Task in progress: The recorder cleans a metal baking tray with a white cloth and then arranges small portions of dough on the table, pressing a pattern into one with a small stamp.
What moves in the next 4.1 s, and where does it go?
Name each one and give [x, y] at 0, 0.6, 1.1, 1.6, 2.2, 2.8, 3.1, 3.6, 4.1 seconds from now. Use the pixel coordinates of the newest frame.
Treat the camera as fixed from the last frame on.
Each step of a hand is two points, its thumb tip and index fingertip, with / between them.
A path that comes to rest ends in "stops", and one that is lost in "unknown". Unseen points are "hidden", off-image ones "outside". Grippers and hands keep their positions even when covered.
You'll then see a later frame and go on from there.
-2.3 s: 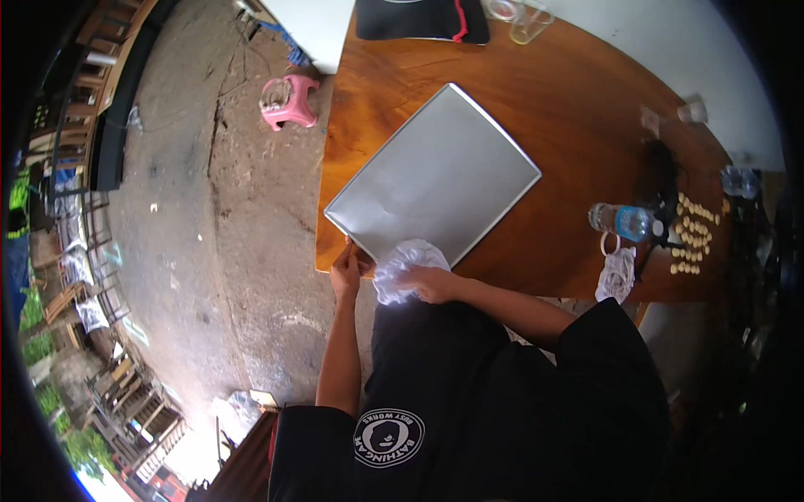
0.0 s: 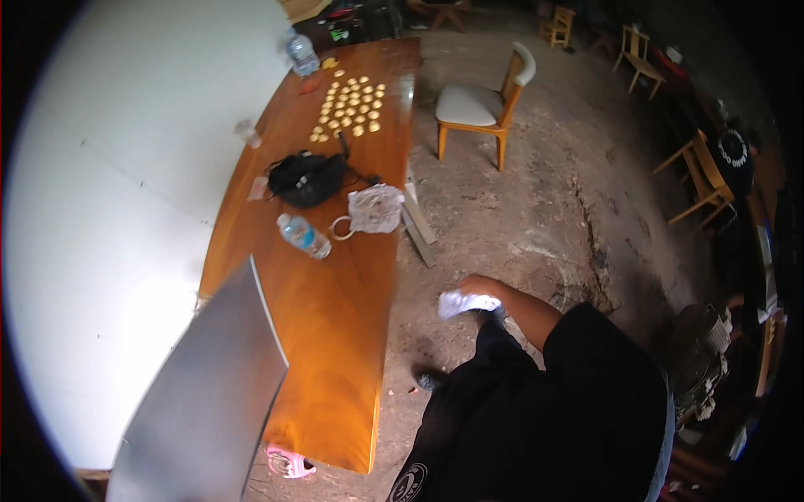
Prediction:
metal baking tray: [201, 395] [315, 181] [258, 137] [263, 130] [299, 147] [285, 159] [289, 159] [283, 131] [283, 131]
white cloth: [465, 304] [578, 302] [539, 228] [522, 167] [473, 117] [463, 109] [459, 106] [471, 113] [448, 77]
left hand: outside [186, 232]/[197, 246] [181, 149]/[175, 162] [206, 152]/[209, 157] [261, 189]/[265, 192] [256, 199]/[256, 203] [257, 197]/[254, 201] [310, 146]/[314, 147] [359, 126]/[356, 130]
right hand: [457, 304]/[457, 303] [571, 297]/[570, 297] [537, 220]/[536, 224] [518, 165]/[518, 167] [479, 112]/[479, 116] [466, 107]/[468, 112] [461, 104]/[462, 109] [470, 110]/[470, 114] [451, 75]/[451, 76]

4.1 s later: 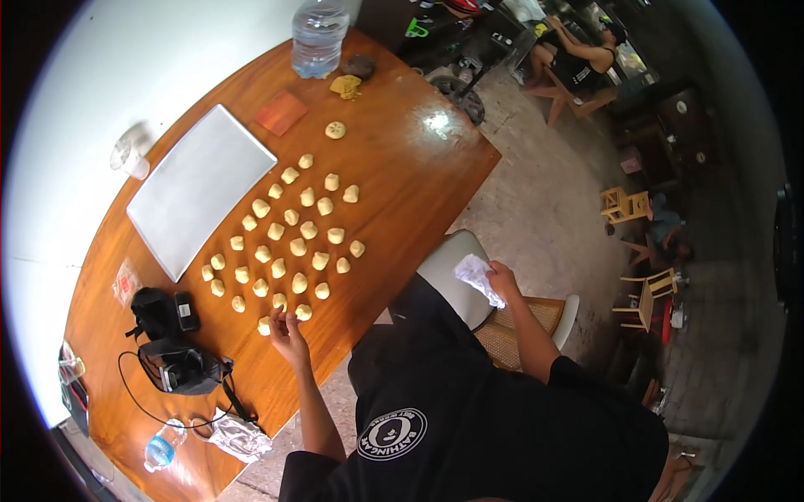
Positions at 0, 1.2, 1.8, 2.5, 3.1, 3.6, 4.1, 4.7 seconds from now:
white cloth: [477, 277] [402, 83] [404, 85] [410, 87] stops
left hand: [288, 313]/[284, 306] [418, 338]/[402, 344] [381, 311]/[371, 313] [418, 284]/[383, 286] [439, 262]/[429, 239] [253, 213]/[235, 207] [226, 165]/[221, 165] [297, 132]/[287, 127]
right hand: [485, 273]/[484, 267] [419, 93]/[407, 88] [417, 82]/[404, 80] [484, 187]/[481, 185] [501, 152]/[498, 147] [476, 169]/[473, 165] [476, 173]/[473, 171] [471, 178]/[472, 175]

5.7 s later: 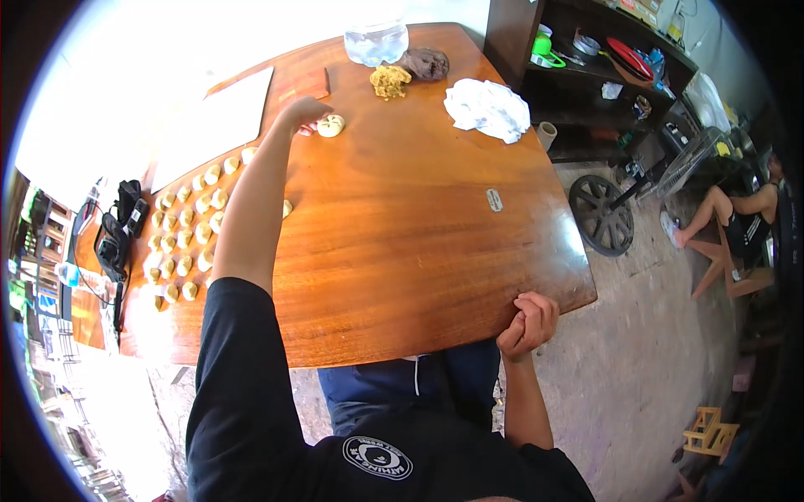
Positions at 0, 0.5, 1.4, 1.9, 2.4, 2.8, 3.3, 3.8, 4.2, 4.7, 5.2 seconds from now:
round dough with flower cuts: [330, 124] [331, 126] [382, 273] [393, 286] stops
small razor blade: [494, 200] [494, 200] [494, 200] [494, 200] [492, 190] [496, 186] [492, 192] [538, 211] [571, 210] [500, 235] [389, 271]
left hand: [328, 107]/[317, 119] [336, 120]/[331, 113] [380, 257]/[389, 239] [384, 303]/[361, 243] [408, 305]/[394, 263] [391, 305]/[376, 266] [389, 337]/[386, 299] [395, 338]/[388, 302] [387, 342]/[384, 317] [396, 336]/[388, 312] [420, 335]/[397, 299]
right hand: [522, 312]/[519, 301] [523, 312]/[520, 301] [527, 299]/[521, 293] [495, 254]/[501, 234] [485, 191]/[509, 183] [493, 191]/[512, 178] [496, 199]/[511, 197] [540, 220]/[548, 207] [572, 215]/[578, 204] [496, 208]/[487, 204] [402, 260]/[397, 258]

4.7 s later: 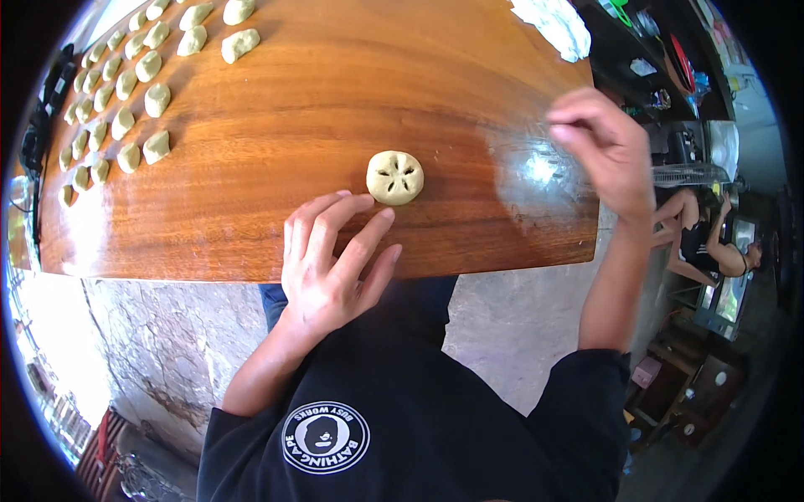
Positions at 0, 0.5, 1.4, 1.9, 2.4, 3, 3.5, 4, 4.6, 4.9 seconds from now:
small razor blade: [537, 157] [406, 159] [399, 159] [400, 159] [398, 160] [397, 151] [405, 145] [442, 167] [419, 187] [436, 187]
left hand: [383, 246]/[385, 214] [415, 251]/[397, 197] [412, 251]/[395, 197] [413, 252]/[394, 197] [414, 251]/[393, 197] [416, 251]/[390, 202] [412, 251]/[392, 201] [409, 256]/[396, 208] [402, 248]/[392, 202] [406, 250]/[402, 196]
right hand: [561, 131]/[556, 122] [424, 147]/[419, 142] [409, 149]/[401, 146] [410, 148]/[406, 144] [405, 156]/[404, 153] [410, 148]/[409, 144] [417, 138]/[415, 135] [457, 179]/[454, 155] [427, 198]/[432, 174] [438, 197]/[447, 172]

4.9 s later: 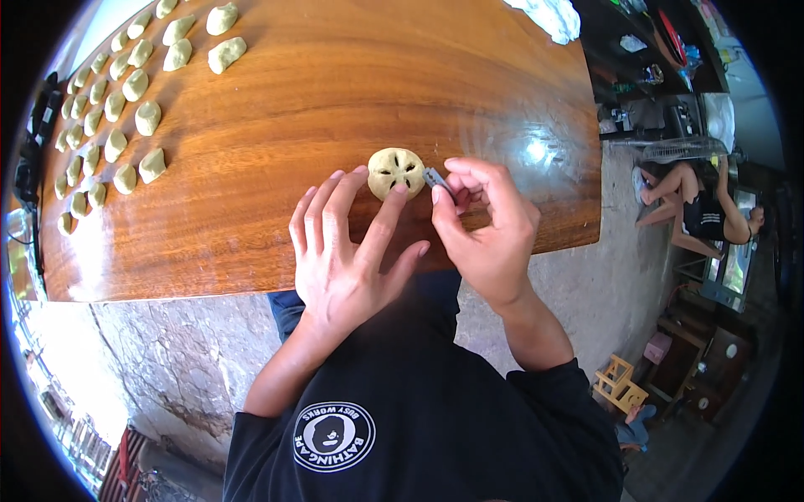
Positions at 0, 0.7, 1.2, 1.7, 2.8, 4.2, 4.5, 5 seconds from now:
round dough with flower cuts: [396, 174] [389, 171] [367, 161] [363, 160] [365, 171] outside stops
small razor blade: [436, 179] [514, 163] [510, 173] [512, 175] [508, 180] [458, 205] stops
left hand: [410, 243]/[402, 190] [359, 164]/[347, 126] [386, 159]/[355, 147] [367, 160]/[362, 140] [367, 184]/[364, 133] outside outside outside
right hand: [439, 188]/[446, 162] [516, 170]/[526, 145] [516, 182]/[527, 159] [516, 181]/[528, 161] [512, 187]/[525, 167] [457, 209]/[477, 201] [457, 213]/[478, 205] [455, 213]/[478, 208]

